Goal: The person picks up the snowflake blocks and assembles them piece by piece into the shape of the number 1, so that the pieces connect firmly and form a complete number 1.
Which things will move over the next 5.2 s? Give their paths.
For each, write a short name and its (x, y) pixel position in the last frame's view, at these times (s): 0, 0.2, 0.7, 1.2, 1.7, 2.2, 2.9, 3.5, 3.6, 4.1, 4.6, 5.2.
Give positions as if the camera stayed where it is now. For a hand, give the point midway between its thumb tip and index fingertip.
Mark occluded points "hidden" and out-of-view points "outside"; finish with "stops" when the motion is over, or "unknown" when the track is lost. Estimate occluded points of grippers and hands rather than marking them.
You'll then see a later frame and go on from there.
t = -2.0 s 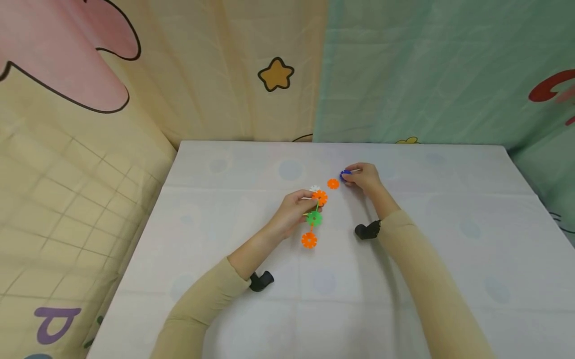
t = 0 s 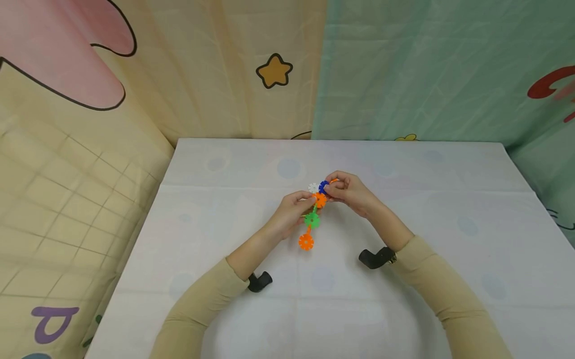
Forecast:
blue snowflake block: (324, 187) (322, 189) (322, 191) (322, 192) (322, 192) (321, 194) (314, 193) (310, 190) (310, 190) (310, 190) (311, 192) (312, 195)
right hand: (324, 187) (322, 188) (321, 191) (322, 192) (322, 192) (318, 194) (325, 185) (337, 179) (337, 179) (332, 181) (330, 180) (320, 180)

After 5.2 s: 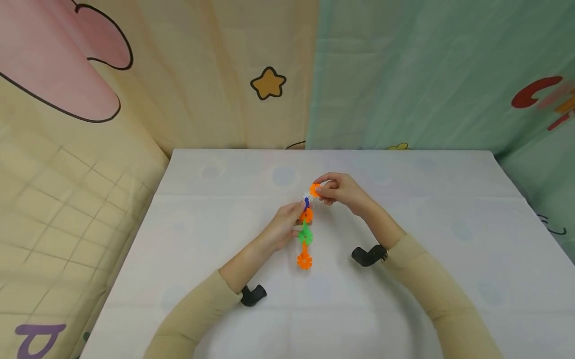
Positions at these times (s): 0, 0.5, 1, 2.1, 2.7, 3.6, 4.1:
orange snowflake block: (316, 190) (313, 193) (313, 196) (318, 201) (315, 200) (311, 202) (307, 204)
left hand: (308, 206) (309, 208) (312, 211) (316, 215) (311, 212) (307, 204) (305, 206)
right hand: (314, 189) (311, 192) (310, 193) (317, 199) (314, 198) (309, 199) (309, 199)

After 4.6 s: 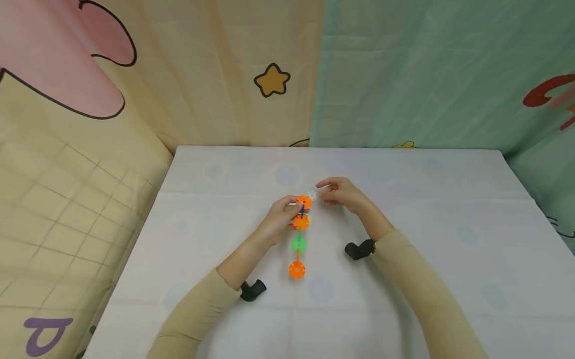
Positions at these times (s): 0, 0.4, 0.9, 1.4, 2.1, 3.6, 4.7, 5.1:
orange and green snowflake block chain: (299, 244) (299, 244) (292, 242) (292, 242) (295, 246) (298, 257) stops
blue snowflake block: (303, 211) (302, 211) (294, 208) (295, 209) (300, 214) (308, 224) (304, 216) (301, 219)
orange snowflake block: (304, 202) (303, 203) (295, 199) (297, 200) (302, 205) (313, 214) (308, 206) (304, 209)
left hand: (302, 204) (301, 204) (293, 201) (295, 203) (301, 208) (310, 217) (306, 207) (305, 199)
right hand: (316, 192) (310, 194) (310, 196) (307, 191) (305, 188) (311, 200) (308, 193) (302, 195)

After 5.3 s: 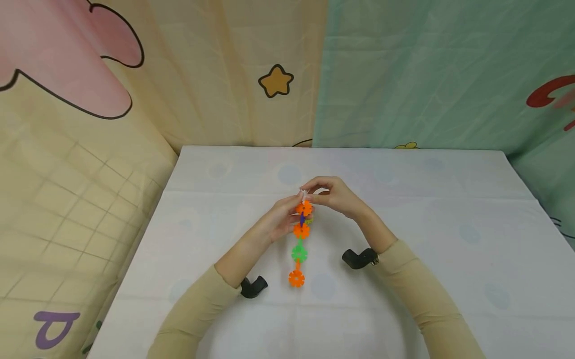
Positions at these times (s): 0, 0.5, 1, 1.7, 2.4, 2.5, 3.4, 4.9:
orange and green snowflake block chain: (299, 253) (296, 248) (297, 248) (299, 251) (301, 253) (300, 253) (291, 261) (286, 258)
white snowflake block: (305, 196) (295, 193) (297, 193) (300, 197) (306, 198) (306, 198) (310, 208) (309, 208)
yellow snowflake block: (309, 220) (309, 220) (309, 220) (311, 213) (312, 187) (312, 186) (312, 197) (314, 199)
left hand: (306, 196) (296, 193) (296, 193) (299, 197) (306, 201) (307, 201) (311, 213) (310, 212)
right hand: (302, 195) (306, 196) (305, 214) (308, 212) (310, 184) (310, 184) (305, 194) (310, 193)

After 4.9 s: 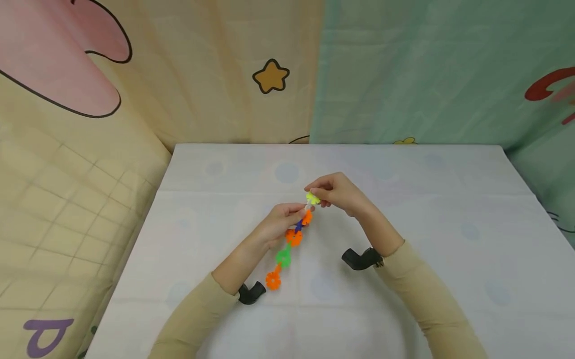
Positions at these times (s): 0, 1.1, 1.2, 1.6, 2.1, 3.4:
orange and green snowflake block chain: (284, 258) (294, 256) (294, 255) (297, 244) (304, 226) (319, 205)
blue snowflake block: (298, 227) (306, 223) (305, 221) (300, 210) (299, 193) (316, 178)
orange snowflake block: (306, 217) (313, 213) (311, 211) (301, 200) (298, 184) (314, 170)
white snowflake block: (307, 207) (314, 203) (312, 201) (301, 189) (295, 174) (313, 161)
yellow snowflake block: (313, 198) (318, 193) (316, 190) (303, 177) (293, 163) (311, 152)
left hand: (308, 211) (310, 206) (309, 203) (298, 192) (293, 177) (310, 166)
right hand: (307, 192) (313, 185) (312, 183) (315, 196) (310, 215) (321, 195)

